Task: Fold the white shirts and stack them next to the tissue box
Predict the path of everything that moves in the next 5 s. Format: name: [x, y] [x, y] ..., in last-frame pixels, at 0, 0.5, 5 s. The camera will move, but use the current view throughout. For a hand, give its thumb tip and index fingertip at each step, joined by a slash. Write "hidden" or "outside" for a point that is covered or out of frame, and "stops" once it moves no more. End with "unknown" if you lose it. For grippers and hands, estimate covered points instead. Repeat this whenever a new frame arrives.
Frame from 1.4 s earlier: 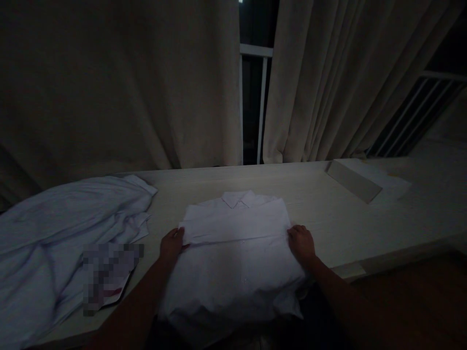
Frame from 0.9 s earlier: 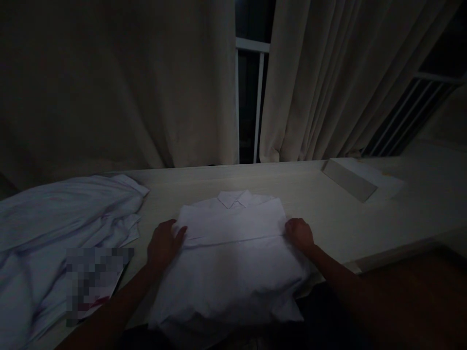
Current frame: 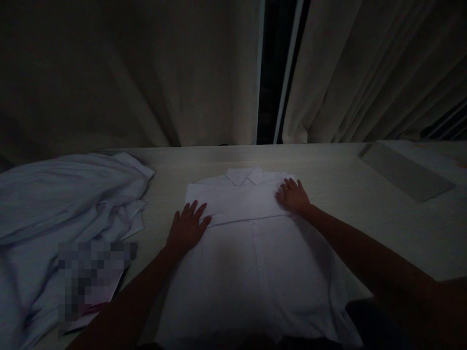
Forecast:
white collared shirt: [247, 248] [244, 244] [242, 236]
left hand: [208, 219]/[205, 204] [213, 204]/[205, 190] [192, 190]/[180, 197]
right hand: [276, 195]/[280, 186] [274, 191]/[281, 181] [296, 181]/[300, 187]

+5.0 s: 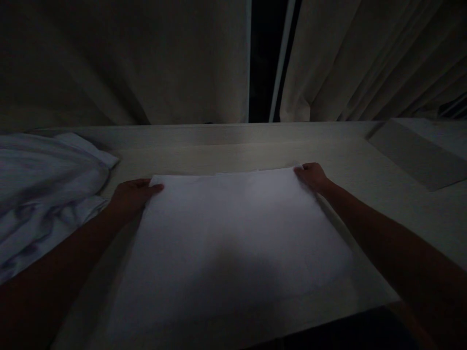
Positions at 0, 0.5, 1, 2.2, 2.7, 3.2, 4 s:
white collared shirt: [230, 238] [232, 232] [238, 239] [234, 272] [233, 261] [230, 245] [232, 261]
right hand: [296, 169]/[300, 177] [313, 188]/[318, 183] [342, 250]/[339, 246] [351, 277]/[346, 270] [325, 227]/[329, 225] [300, 184]/[303, 187] [298, 270]/[301, 239]

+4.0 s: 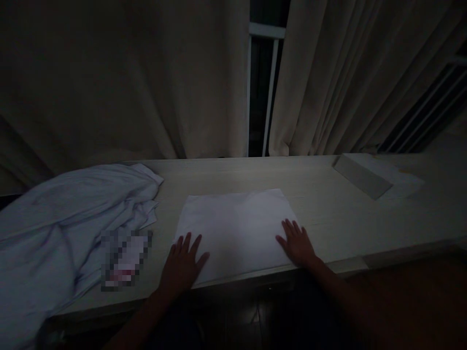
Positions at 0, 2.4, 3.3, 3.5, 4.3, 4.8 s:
white collared shirt: [237, 233] hidden [244, 226] [247, 226] [247, 224] [240, 226]

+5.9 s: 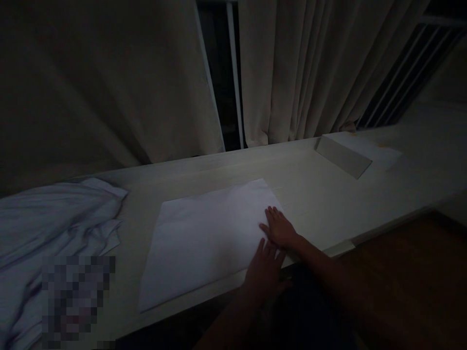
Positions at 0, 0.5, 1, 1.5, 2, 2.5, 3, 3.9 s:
white collared shirt: [213, 239] [217, 236] [218, 233] [220, 234] [218, 233] [218, 234] [217, 240] [226, 253]
left hand: [295, 286]/[289, 245] [296, 287]/[286, 244] [227, 267]/[226, 246] unknown
right hand: [261, 226]/[266, 211] [252, 187]/[259, 181] [199, 271]/[189, 252] [220, 200]/[220, 191] [237, 221]/[232, 210] [269, 251]/[263, 231] [286, 265]/[284, 239] unknown

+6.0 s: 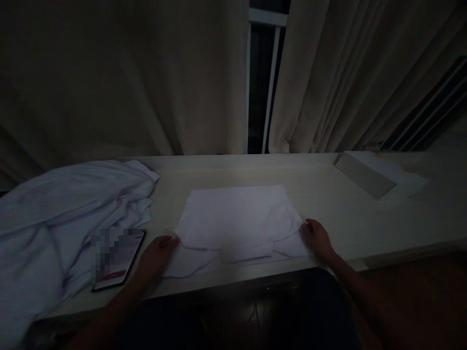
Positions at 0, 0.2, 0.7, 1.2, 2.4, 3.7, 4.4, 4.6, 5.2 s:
white collared shirt: [238, 227] [240, 227] [239, 226] [235, 223] [231, 225] stops
right hand: [303, 225]/[305, 220] [305, 235]/[305, 228] [308, 231]/[307, 228] [248, 263]/[244, 243] [244, 235]/[243, 229] [245, 244]/[242, 233] [266, 237]/[271, 236] [264, 239]/[267, 239] [256, 253]/[253, 245]

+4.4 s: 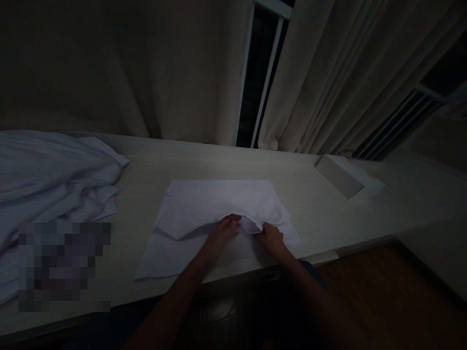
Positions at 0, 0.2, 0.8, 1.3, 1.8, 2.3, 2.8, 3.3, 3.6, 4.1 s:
left hand: [236, 222]/[241, 219] [235, 221]/[240, 218] [237, 222]/[244, 222] [211, 251]/[205, 268] [218, 260]/[216, 260] [232, 262]/[236, 245] [217, 260]/[216, 240] [216, 266]/[213, 243] [168, 230]/[153, 225] unknown
right hand: [255, 233]/[260, 231] [253, 234]/[256, 234] [246, 249]/[244, 240] [269, 252]/[268, 246] [263, 250]/[257, 248] [247, 259]/[245, 259] [265, 248]/[259, 238] [255, 252]/[255, 234] [255, 252]/[256, 234] unknown

